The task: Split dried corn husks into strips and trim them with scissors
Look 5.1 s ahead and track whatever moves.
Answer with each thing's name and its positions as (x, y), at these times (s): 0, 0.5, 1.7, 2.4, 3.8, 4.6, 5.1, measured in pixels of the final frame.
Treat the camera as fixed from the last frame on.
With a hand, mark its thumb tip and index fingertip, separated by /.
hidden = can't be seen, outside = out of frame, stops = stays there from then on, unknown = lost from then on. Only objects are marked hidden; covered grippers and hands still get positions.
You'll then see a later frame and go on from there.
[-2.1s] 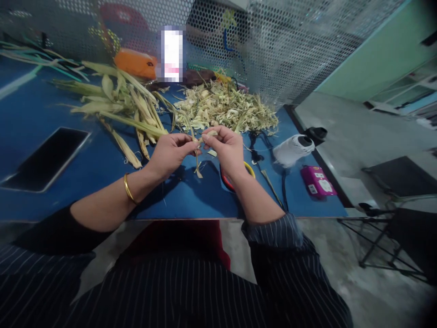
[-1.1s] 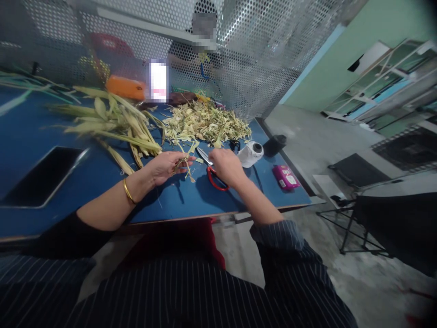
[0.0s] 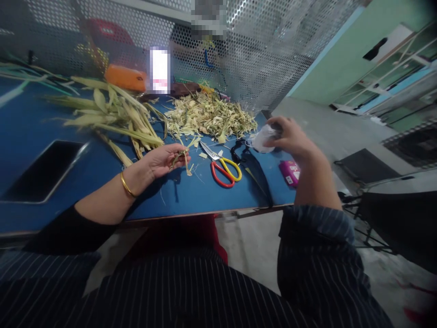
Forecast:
small knotted corn husk piece: (184, 155) (177, 149) (178, 150) (179, 147) (190, 151) (192, 156) (186, 151)
scissors with red and yellow handles: (221, 165) (221, 165) (236, 168) (223, 176) stops
white thread spool: (266, 138) (263, 148) stops
left hand: (186, 151)/(186, 149) (178, 145)/(178, 142) (179, 144)/(179, 143) (185, 142)/(183, 146) (195, 150)/(192, 153) (195, 157)/(193, 159) (186, 151)/(186, 153)
right hand: (263, 142)/(265, 125) (238, 163)/(239, 153) (235, 166)/(233, 168) (194, 154)/(189, 145) (192, 146)/(198, 150) (193, 146)/(199, 150) (190, 153)/(193, 160)

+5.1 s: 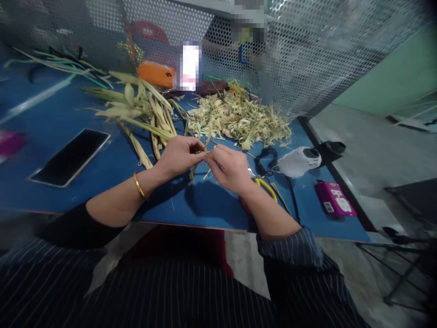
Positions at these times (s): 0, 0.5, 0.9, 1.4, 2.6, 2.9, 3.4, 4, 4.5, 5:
small knotted corn husk piece: (204, 154) (203, 148) (210, 161) (200, 146) (211, 161) (205, 148) (211, 160) (207, 156) (205, 148) (211, 158)
left hand: (204, 155)/(204, 156) (209, 143)/(204, 146) (209, 165)/(208, 169) (204, 144)/(201, 145) (212, 168)/(210, 169) (210, 149)/(205, 151) (214, 164)/(211, 166) (206, 162)/(205, 165) (207, 149)/(205, 151) (214, 163)/(211, 165)
right hand: (209, 158)/(210, 166) (209, 151)/(214, 159) (216, 151)/(218, 159) (210, 153)/(210, 161) (214, 152)/(218, 158) (209, 153)/(211, 159) (213, 151)/(218, 157) (213, 155)/(212, 162) (208, 153)/(211, 159) (214, 150)/(219, 156)

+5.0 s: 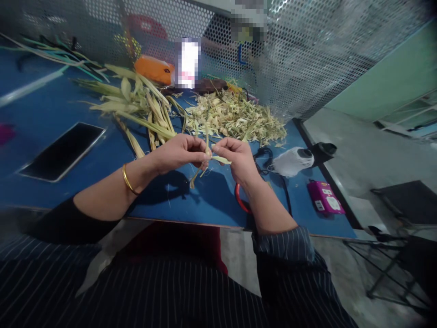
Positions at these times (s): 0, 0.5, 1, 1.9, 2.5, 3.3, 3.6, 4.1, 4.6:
small knotted corn husk piece: (208, 156) (205, 149) (209, 159) (208, 160) (204, 149) (201, 149) (198, 150) (194, 152) (194, 149)
scissors with red and yellow handles: (241, 192) (241, 192) (241, 192) (241, 192) (241, 192) (241, 192) (241, 192) (241, 192) (247, 179)
left hand: (212, 160)/(208, 163) (205, 149)/(203, 152) (211, 167)/(207, 171) (206, 166)/(204, 170) (212, 148)/(209, 149) (207, 144)/(203, 146) (208, 148)/(203, 150) (204, 149)/(199, 152) (202, 144)/(199, 148)
right hand: (212, 147)/(216, 153) (206, 152)/(212, 161) (210, 152)/(216, 158) (210, 154)/(212, 161) (210, 148)/(210, 150) (219, 144)/(225, 156) (224, 144)/(224, 152) (255, 130)/(254, 127) (252, 190)/(256, 181)

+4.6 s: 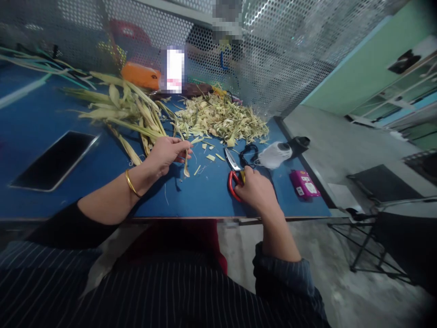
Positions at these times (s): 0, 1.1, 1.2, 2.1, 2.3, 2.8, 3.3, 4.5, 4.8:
small knotted corn husk piece: (187, 150) (187, 148) (189, 148) (191, 150) (192, 148) (191, 146) (186, 141) (188, 138) (172, 130)
scissors with red and yellow handles: (236, 173) (213, 174) (213, 175) (215, 173) (227, 158) (222, 146) (220, 153) (215, 146) (209, 161)
left hand: (194, 145)/(191, 149) (191, 141)/(190, 147) (194, 143)/(193, 150) (197, 145)/(195, 150) (199, 142)/(198, 147) (196, 142)/(197, 146) (190, 138)/(189, 138) (187, 136)/(186, 131) (173, 125)/(169, 123)
right hand: (242, 184)/(245, 175) (210, 188)/(213, 173) (209, 187)/(212, 172) (210, 176)/(212, 170) (222, 165)/(226, 153) (216, 151)/(220, 141) (214, 163)/(215, 150) (220, 160)/(210, 147) (208, 176)/(206, 163)

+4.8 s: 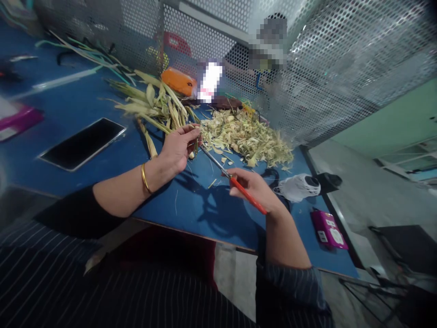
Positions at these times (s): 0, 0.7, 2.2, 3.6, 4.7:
small knotted corn husk piece: (198, 137) (207, 140) (219, 155) (226, 168) (229, 171)
scissors with red and yellow handles: (232, 179) (234, 170) (229, 179) (233, 184) (233, 184)
left hand: (201, 131)/(198, 129) (209, 140)/(203, 135) (224, 154)/(221, 152) (230, 168)/(222, 175) (230, 172)/(221, 179)
right hand: (226, 193)/(225, 178) (224, 180)/(228, 167) (228, 181)/(230, 174) (233, 169)/(231, 172) (232, 169)/(233, 168)

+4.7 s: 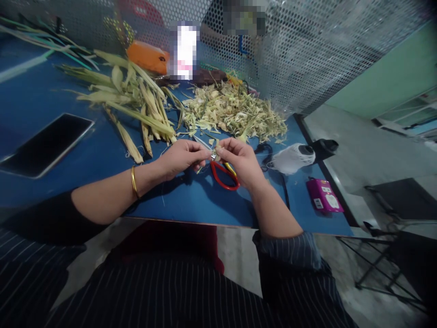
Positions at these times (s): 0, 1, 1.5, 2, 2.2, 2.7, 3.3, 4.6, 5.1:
scissors with red and yellow handles: (220, 166) (218, 164) (214, 160) (216, 149) (209, 148) stops
long pale green corn husk: (140, 117) (140, 117) (140, 117) (146, 119) (148, 116) (184, 119) (188, 121) (199, 129) (182, 149)
left hand: (215, 154)/(206, 163) (196, 133)/(197, 138) (143, 75)/(151, 80) (149, 123)/(153, 123) (152, 117)/(154, 120) (177, 118)/(181, 113) (192, 135)/(191, 134) (195, 139)/(190, 150) (185, 132)/(186, 133)
right hand: (215, 150)/(218, 149) (221, 163)/(228, 160) (226, 170)/(224, 154) (227, 148)/(231, 140) (224, 143)/(228, 133) (196, 136)/(196, 144) (195, 134)/(197, 144) (203, 134)/(206, 143) (186, 156)/(191, 161)

